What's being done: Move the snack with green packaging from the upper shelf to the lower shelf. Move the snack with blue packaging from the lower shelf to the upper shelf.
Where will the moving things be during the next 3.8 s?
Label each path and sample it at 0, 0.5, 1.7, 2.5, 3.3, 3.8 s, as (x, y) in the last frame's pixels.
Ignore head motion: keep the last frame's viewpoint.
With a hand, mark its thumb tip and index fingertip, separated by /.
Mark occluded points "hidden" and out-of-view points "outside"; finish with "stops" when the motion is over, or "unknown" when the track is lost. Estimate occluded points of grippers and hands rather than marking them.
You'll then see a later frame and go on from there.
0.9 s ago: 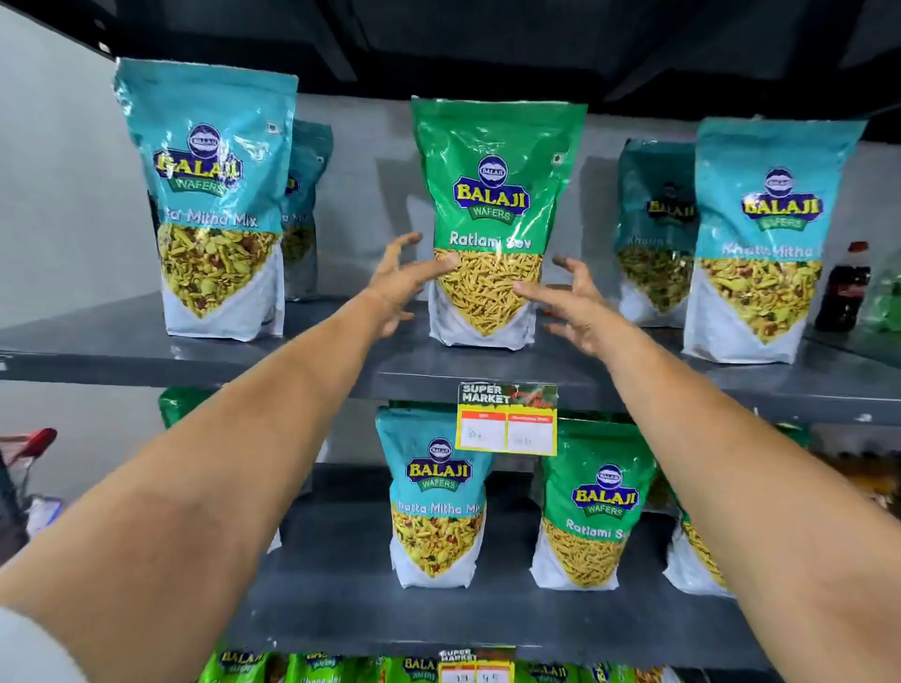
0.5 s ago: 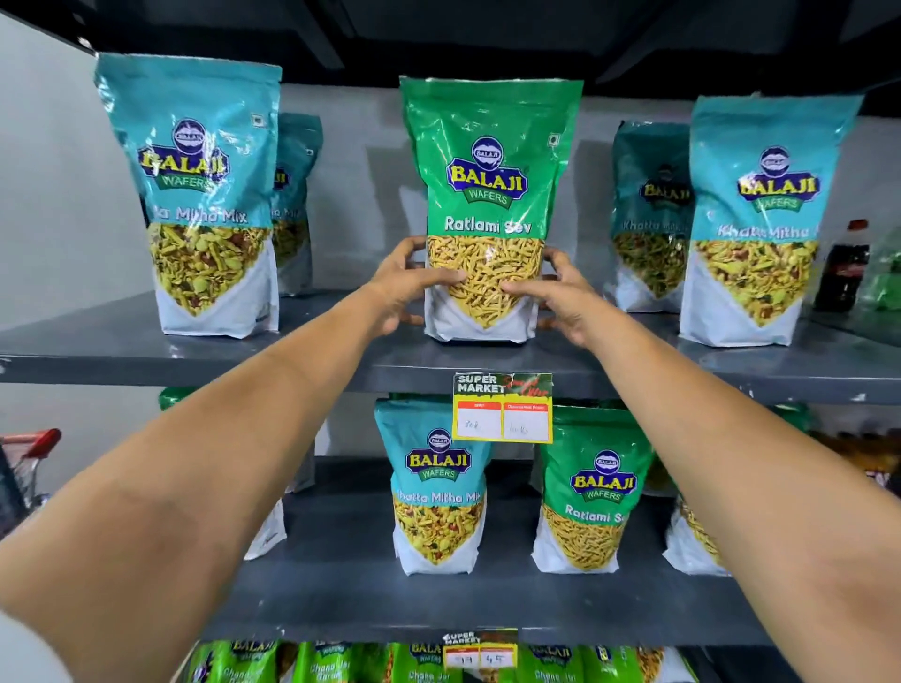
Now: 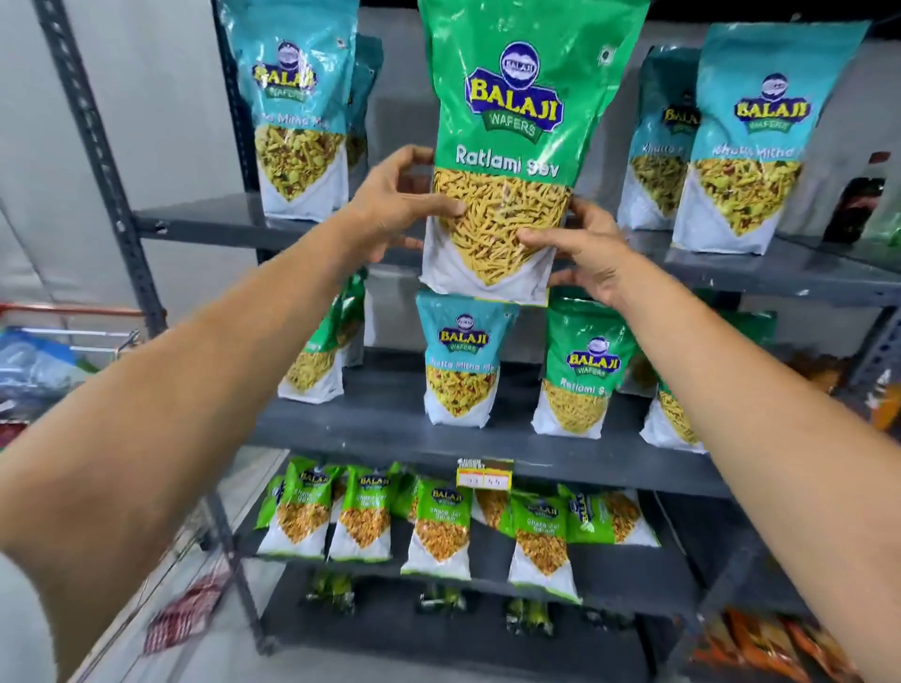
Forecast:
green Balaji Ratlami Sev pouch: (510, 141) (385, 331) (371, 351) stops
blue Balaji Khatta Mitha Mix pouch: (462, 358) (462, 358) (462, 358) (475, 366) (521, 88) (518, 134)
left hand: (468, 211)/(449, 170) (352, 398)/(337, 356) (447, 412)/(429, 396) (462, 424)/(439, 387) (508, 161)/(467, 135) (503, 183)/(481, 162)
right hand: (515, 239)/(537, 207) (401, 409)/(426, 372) (470, 390)/(499, 381) (490, 432)/(510, 400) (536, 179)/(558, 161) (536, 197)/(547, 181)

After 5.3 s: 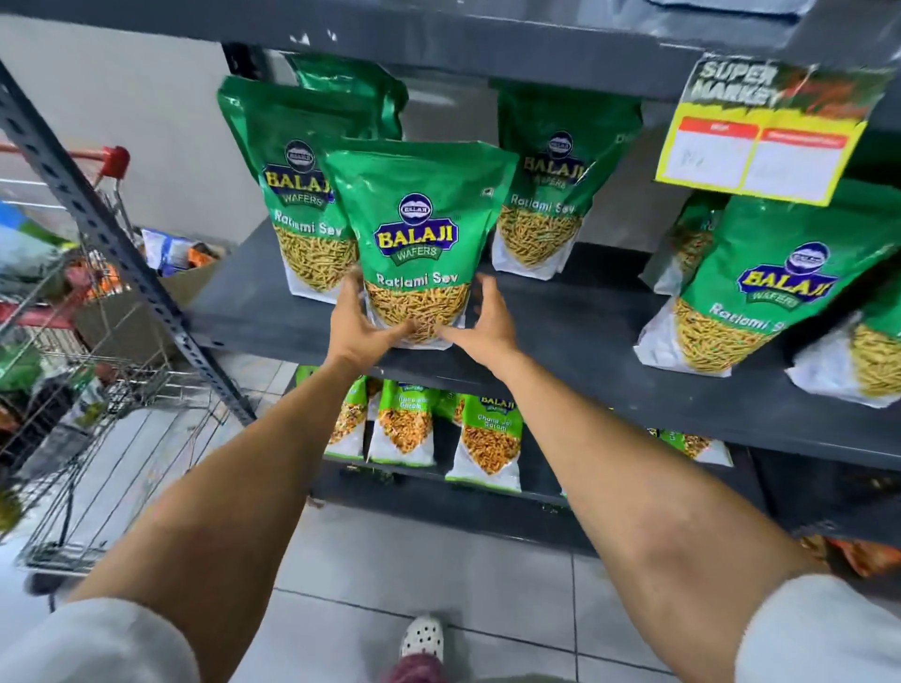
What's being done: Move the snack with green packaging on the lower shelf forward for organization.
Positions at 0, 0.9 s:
green Balaji Ratlami Sev pouch: (418, 246) (551, 244)
left hand: (417, 319)/(362, 270) (527, 311)/(501, 268)
right hand: (431, 331)/(470, 281) (543, 323)/(575, 297)

